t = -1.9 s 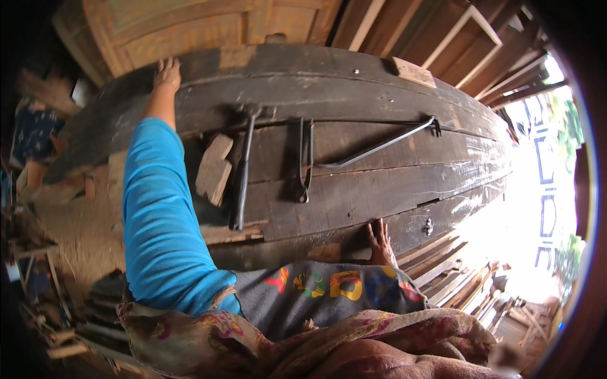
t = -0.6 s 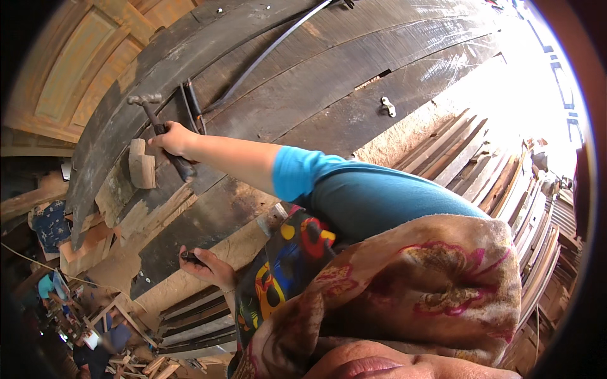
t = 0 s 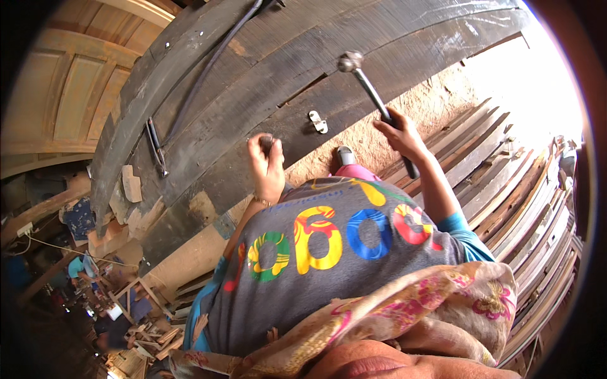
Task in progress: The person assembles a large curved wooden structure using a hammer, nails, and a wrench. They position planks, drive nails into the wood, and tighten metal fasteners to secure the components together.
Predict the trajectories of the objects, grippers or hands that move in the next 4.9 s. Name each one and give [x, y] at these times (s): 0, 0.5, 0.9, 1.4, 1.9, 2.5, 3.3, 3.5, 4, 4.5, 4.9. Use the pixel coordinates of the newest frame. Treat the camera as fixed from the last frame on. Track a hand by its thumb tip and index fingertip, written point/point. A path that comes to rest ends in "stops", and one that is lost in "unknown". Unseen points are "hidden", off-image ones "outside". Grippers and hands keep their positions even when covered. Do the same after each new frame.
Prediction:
ball-peen hammer: [378, 104] [402, 136] [402, 143] [401, 156] [392, 142] [397, 141] [394, 140] [399, 132] [339, 99] [351, 95] [363, 101]
metal chisel: [267, 144] [293, 104] [315, 107] [280, 104] [300, 90] [301, 94] [306, 91] [304, 89] [312, 89] [306, 89] [290, 95]
left hand: [275, 142]/[269, 138] [286, 83]/[285, 85] [327, 115]/[320, 107] [290, 107]/[279, 99] [306, 79]/[305, 77] [302, 72]/[305, 78] [318, 83]/[309, 93] [319, 85]/[310, 95] [325, 87]/[316, 98] [323, 89]/[314, 97] [288, 76]/[289, 87]
right hand: [372, 124]/[378, 116] [395, 160]/[397, 160] [382, 180]/[386, 177] [380, 188]/[384, 182] [372, 181]/[377, 173] [376, 182]/[382, 171] [375, 180]/[378, 176] [377, 168]/[380, 153] [340, 141]/[340, 107] [343, 138]/[342, 104] [354, 147]/[358, 115]

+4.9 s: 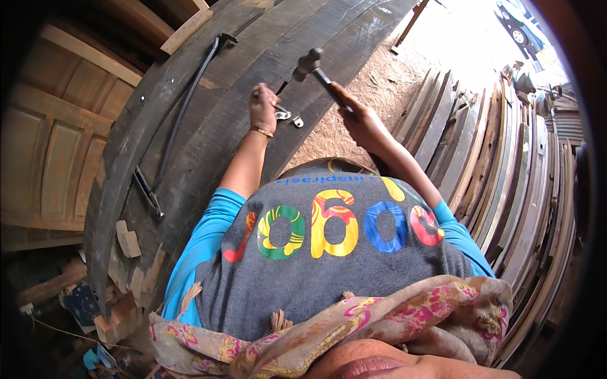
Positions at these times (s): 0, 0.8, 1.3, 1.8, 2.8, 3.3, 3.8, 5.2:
ball-peen hammer: [331, 88] [360, 116] [357, 121] [358, 122] [291, 91] [308, 103] [317, 94] [351, 134]
metal chisel: [269, 101] [267, 116] [267, 118] [268, 117] [270, 115] [273, 111] [251, 111] [287, 112]
left hand: [264, 84]/[266, 96] [273, 108]/[263, 109] [272, 111]/[262, 112] [273, 110]/[264, 112] [279, 108]/[263, 101] [284, 106]/[264, 96] [247, 104]/[244, 103] [280, 117]/[287, 110]
right hand: [341, 113]/[334, 85] [363, 142]/[364, 114] [359, 148]/[361, 123] [358, 149]/[361, 124] [321, 118]/[295, 89] [338, 125]/[313, 102] [339, 125]/[327, 92] [358, 163]/[358, 136]

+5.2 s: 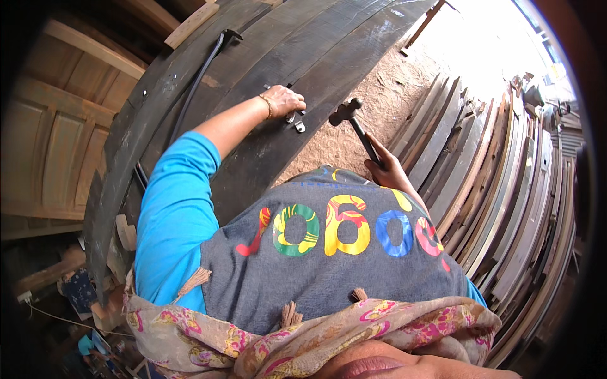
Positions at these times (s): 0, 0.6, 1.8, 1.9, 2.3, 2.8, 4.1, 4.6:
ball-peen hammer: [361, 135] [371, 132] [375, 137] [375, 138] [376, 140] [377, 113] [392, 134] [388, 137]
metal chisel: [298, 109] [295, 95] [294, 99] [296, 97] [297, 99] [300, 92] [288, 111] [301, 101]
left hand: [291, 113]/[298, 106] [303, 92]/[304, 88] [289, 68]/[291, 81] [292, 68]/[291, 82] [300, 70]/[293, 87] [316, 86]/[303, 97] [294, 114]/[287, 109] [305, 86]/[305, 90]
right hand: [367, 165]/[368, 138] [371, 161]/[376, 135] [373, 166]/[380, 141] [373, 166]/[380, 141] [373, 168]/[381, 142] [381, 144]/[383, 116] [391, 160]/[397, 137] [385, 163]/[392, 139]

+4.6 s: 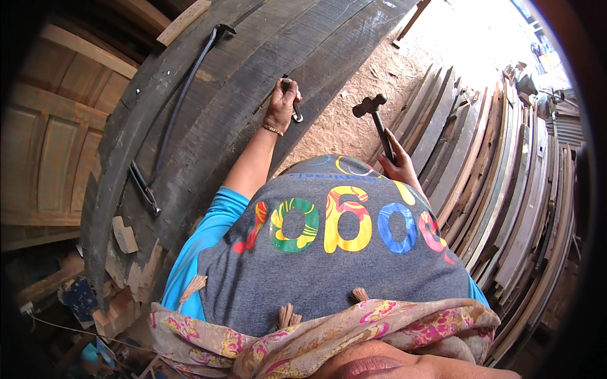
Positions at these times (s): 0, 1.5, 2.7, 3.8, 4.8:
ball-peen hammer: [381, 131] [379, 132] [376, 137] [348, 102] [382, 122]
metal chisel: [290, 98] [301, 89] [304, 96] [309, 100] [274, 115]
left hand: [294, 82]/[294, 85] [315, 85]/[306, 95] [316, 91]/[306, 100] [323, 97]/[310, 106] [280, 114]/[273, 111]
right hand: [379, 157]/[386, 132] [376, 162]/[384, 136] [372, 162]/[381, 137] [360, 128]/[355, 96] [379, 153]/[386, 124]

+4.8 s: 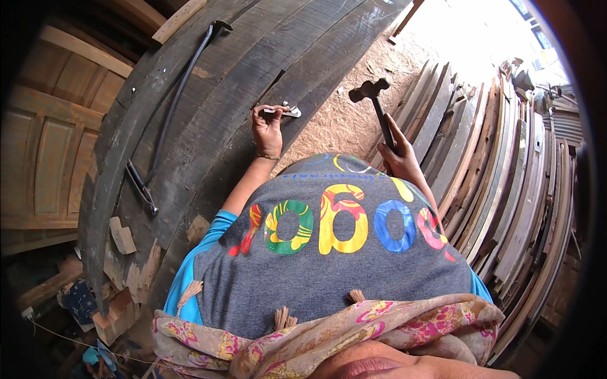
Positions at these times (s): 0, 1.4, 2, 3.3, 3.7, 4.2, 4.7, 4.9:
ball-peen hammer: [382, 117] [325, 100] [309, 117] [363, 127] [365, 110] [302, 72] [279, 54] [284, 60]
metal chisel: [273, 111] [286, 118] hidden [274, 113] [284, 121] [259, 163] [267, 209] [263, 212]
left hand: [280, 110]/[272, 107] [297, 110]/[295, 107] [301, 107]/[298, 105] [286, 122]/[278, 116] [301, 128]/[293, 121] [270, 161]/[263, 161] [274, 204]/[271, 205] [269, 207]/[266, 208]
right hand: [380, 148]/[386, 119] [351, 132]/[334, 102] [348, 130]/[319, 109] [369, 153]/[373, 125] [371, 134]/[372, 112] [319, 80]/[304, 65] [285, 54]/[272, 46] [290, 64]/[279, 53]

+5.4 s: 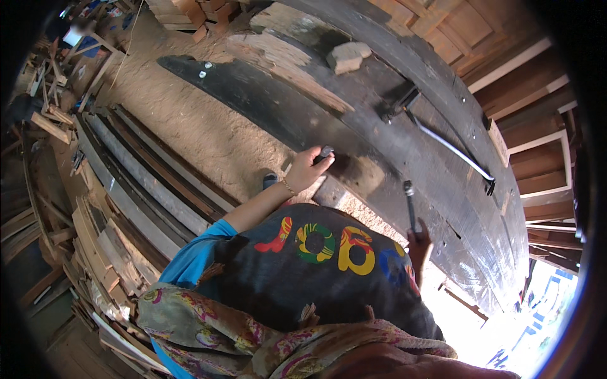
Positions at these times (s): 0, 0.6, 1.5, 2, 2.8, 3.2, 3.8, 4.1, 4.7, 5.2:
ball-peen hammer: [412, 213] [361, 187] [302, 139] [291, 138] [277, 136] [277, 134] [276, 121] [234, 93] [231, 72] [269, 115]
metal chisel: [323, 154] [272, 129] [244, 83] [238, 85] [226, 91] [225, 90] [224, 78] [228, 77] [224, 75] [189, 29]
left hand: [332, 159]/[330, 157] [282, 131]/[280, 133] [249, 80]/[243, 81] [243, 86]/[237, 81] [232, 91]/[225, 91] [232, 88]/[226, 89] [230, 76]/[222, 78] [231, 79]/[229, 78] [232, 76]/[228, 78] [201, 24]/[193, 35]
right hand: [410, 232]/[420, 218] [368, 208]/[373, 192] [290, 158]/[301, 155] [277, 153]/[288, 152] [264, 151]/[277, 150] [265, 151]/[276, 149] [254, 137]/[276, 127] [226, 119]/[239, 89] [214, 92]/[234, 67] [250, 131]/[269, 114]

